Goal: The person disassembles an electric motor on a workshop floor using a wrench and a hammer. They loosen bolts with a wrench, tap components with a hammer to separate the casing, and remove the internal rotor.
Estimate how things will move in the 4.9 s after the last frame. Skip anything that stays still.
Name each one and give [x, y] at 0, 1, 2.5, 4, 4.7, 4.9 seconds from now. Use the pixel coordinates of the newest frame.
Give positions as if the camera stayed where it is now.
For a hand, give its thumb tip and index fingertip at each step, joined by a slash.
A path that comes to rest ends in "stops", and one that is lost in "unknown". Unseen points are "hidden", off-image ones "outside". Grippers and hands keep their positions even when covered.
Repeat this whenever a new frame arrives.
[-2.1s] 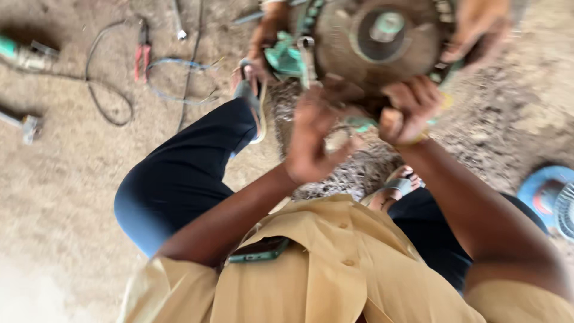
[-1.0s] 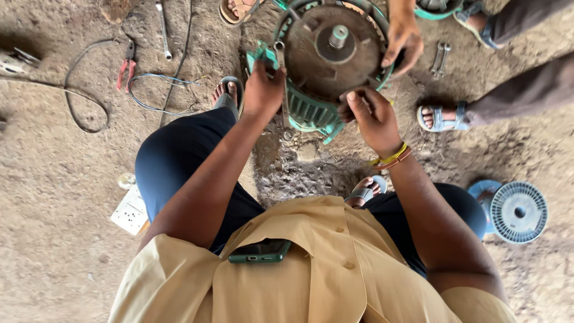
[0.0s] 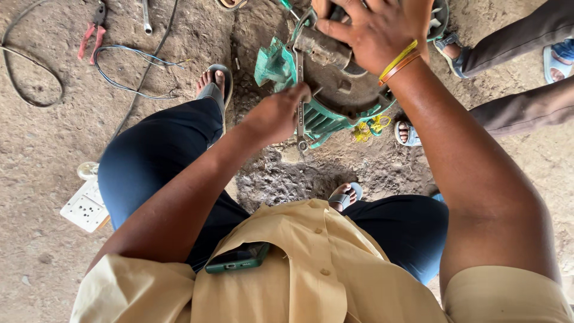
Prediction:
steel ring wrench: [300, 99] [300, 72] [320, 74] [313, 83] [295, 73] [293, 74]
metal-handled hammer: [341, 27] [410, 160] [372, 124] [358, 128] [389, 109] [370, 87]
left hand: [287, 113]/[303, 97] [302, 84]/[302, 104] [276, 49]/[281, 16] [266, 46]/[283, 23] [323, 122]/[326, 106] [323, 122]/[325, 104]
right hand: [352, 30]/[332, 32] [404, 147]/[414, 134] [358, 111]/[362, 113] [339, 120]/[346, 121] [376, 95]/[378, 103] [354, 58]/[353, 75]

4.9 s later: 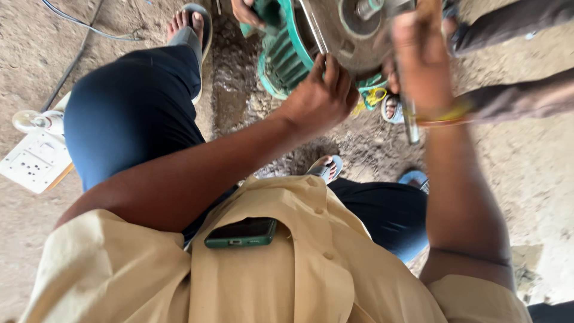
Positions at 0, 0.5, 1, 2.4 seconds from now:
steel ring wrench: [317, 38] [321, 38] [324, 40] [335, 54]
metal-handled hammer: [408, 63] [363, 31] [361, 39] [355, 163]
left hand: [342, 97]/[348, 77] [345, 95]/[341, 75] [347, 95]/[342, 74] [333, 68]/[340, 34]
right hand: [399, 25]/[390, 47] outside/[343, 18] outside/[341, 24] [343, 161]/[356, 161]

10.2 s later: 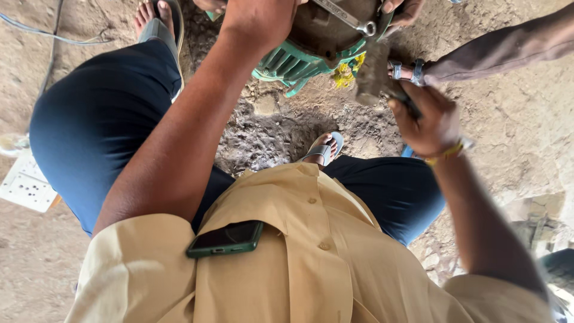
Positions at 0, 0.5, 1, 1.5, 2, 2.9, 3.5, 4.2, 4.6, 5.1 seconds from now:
steel ring wrench: hidden hidden [340, 4] outside outside outside outside outside outside outside
metal-handled hammer: [405, 103] [406, 69] [391, 33] [412, 39] [387, 59] [391, 44] [373, 48] [369, 47] [363, 48] [355, 47]
right hand: [392, 96]/[397, 82] [388, 72]/[392, 74] [375, 38]/[384, 36] [398, 28]/[400, 40] [359, 66]/[368, 59] [399, 36]/[372, 31] [370, 47]/[358, 66] [369, 47]/[355, 65] [347, 50]/[351, 64] [339, 50]/[345, 60]

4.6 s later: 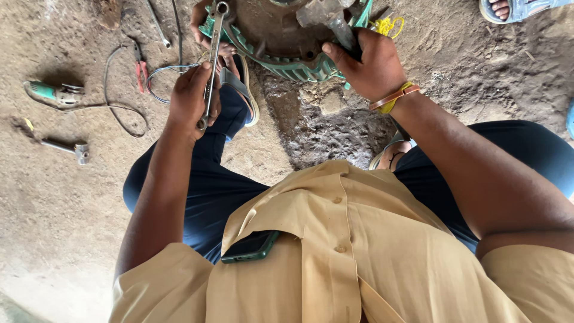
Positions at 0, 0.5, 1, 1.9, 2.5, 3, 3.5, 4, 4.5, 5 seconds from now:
steel ring wrench: [213, 65] [244, 53] [260, 40] [237, 56] [196, 64] [185, 62] [253, 42] [270, 58] [260, 139] [254, 137]
left hand: [207, 66]/[217, 85] [262, 64]/[280, 78] [291, 40]/[305, 51] [245, 99]/[262, 97] [176, 91]/[187, 102] [168, 84]/[173, 96] [284, 54]/[288, 53] [289, 103]/[291, 100] [248, 145]/[250, 149] [247, 141]/[247, 143]
right hand: [327, 52]/[347, 58] [319, 57]/[338, 58] [324, 52]/[334, 57] [322, 54]/[339, 61] [320, 53]/[337, 60] [319, 51]/[336, 60] [319, 49]/[336, 54] [320, 51]/[336, 54] [317, 51]/[335, 58] [334, 52]/[341, 64]

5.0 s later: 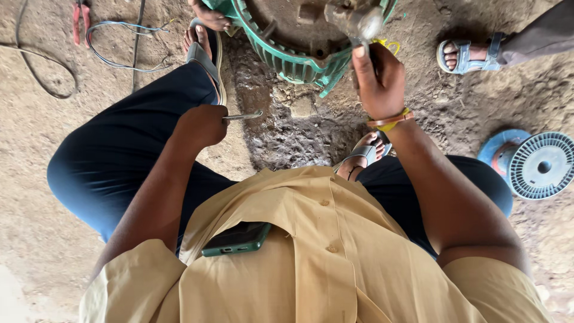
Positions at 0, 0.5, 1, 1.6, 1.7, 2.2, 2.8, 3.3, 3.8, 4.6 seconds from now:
steel ring wrench: [231, 118] [231, 124] [230, 124] [233, 128] [233, 127] [233, 127] [233, 130] [230, 129] stops
metal-handled hammer: [366, 52] [368, 109] [365, 95] [366, 96] [361, 96] [368, 93] [360, 95] [362, 86] [357, 90] [356, 101]
left hand: [224, 121]/[221, 122] [224, 126]/[222, 124] [222, 127]/[222, 124] [223, 130]/[225, 126] [224, 131]/[225, 127] [223, 131]/[225, 127] [224, 134]/[223, 130] [220, 134]/[221, 130] [218, 134]/[221, 130] [221, 131]/[221, 126]
right hand: [361, 54]/[356, 68] [347, 118]/[360, 104] [342, 101]/[349, 84] [346, 108]/[353, 100] [342, 104]/[346, 92] [346, 104]/[349, 92] [341, 105]/[340, 91] [342, 98]/[347, 77] [334, 101]/[337, 84] [337, 113]/[335, 103]

